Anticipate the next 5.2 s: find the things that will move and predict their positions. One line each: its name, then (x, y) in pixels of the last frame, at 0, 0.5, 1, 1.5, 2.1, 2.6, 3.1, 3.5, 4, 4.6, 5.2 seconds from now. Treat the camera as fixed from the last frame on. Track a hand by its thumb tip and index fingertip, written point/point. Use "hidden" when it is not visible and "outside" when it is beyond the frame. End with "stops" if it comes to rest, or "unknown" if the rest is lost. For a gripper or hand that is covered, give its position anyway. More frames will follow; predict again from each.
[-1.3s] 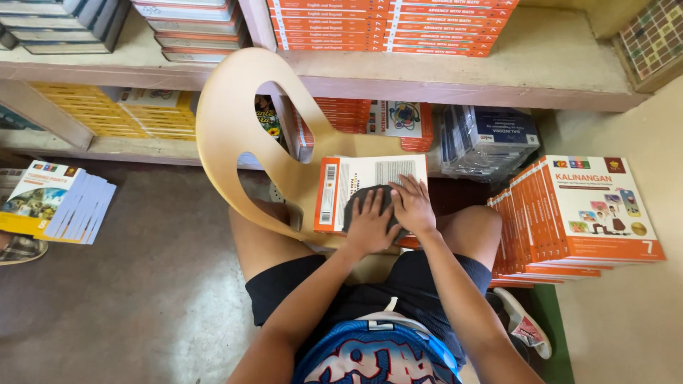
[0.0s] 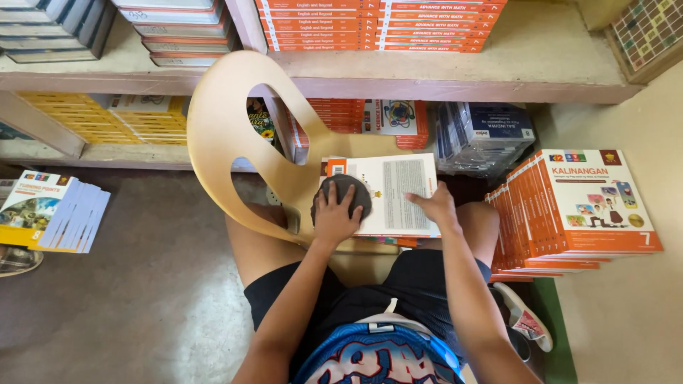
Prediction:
orange-edged Advance with Math textbook: (382, 195) (448, 189) (444, 161) (421, 134) (365, 180) (361, 190) (366, 188) (365, 187) (365, 187) (368, 173) (449, 53)
round black wiping pad: (341, 201) (347, 203) (355, 227) stops
left hand: (361, 210)/(352, 188) (361, 206)/(357, 188) (412, 235)/(412, 191) (414, 194)/(418, 152) (364, 192)/(363, 192) (359, 222)/(360, 220) (337, 208)/(330, 191) (333, 206)/(321, 186) (343, 203)/(322, 180) (323, 193)/(312, 165) (386, 82)/(366, 51)
right hand: (405, 197)/(430, 189) (478, 190)/(505, 184) (467, 164)/(498, 150) (426, 143)/(446, 120) (363, 204)/(357, 182) (382, 235)/(371, 202) (391, 233)/(380, 205) (388, 232)/(397, 188) (388, 230)/(404, 181) (392, 221)/(412, 179) (478, 127)/(494, 84)

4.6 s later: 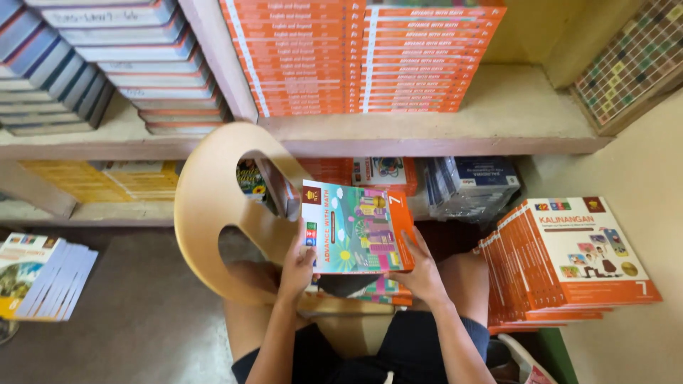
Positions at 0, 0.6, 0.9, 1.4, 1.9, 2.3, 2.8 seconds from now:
orange-edged Advance with Math textbook: (357, 228) (426, 119) (454, 61) (435, 33) (429, 12) (428, 6) (427, 2)
left hand: (312, 250)/(302, 222) (370, 146)/(350, 118) (395, 80)/(381, 49) (408, 68)/(397, 37) (411, 41)/(419, 27) (409, 41)/(414, 22) (407, 40)/(412, 20)
right hand: (384, 277)/(401, 233) (460, 185)/(471, 147) (491, 124)/(499, 89) (480, 83)/(482, 50) (463, 52)/(463, 28) (451, 43)/(446, 23) (445, 37)/(446, 21)

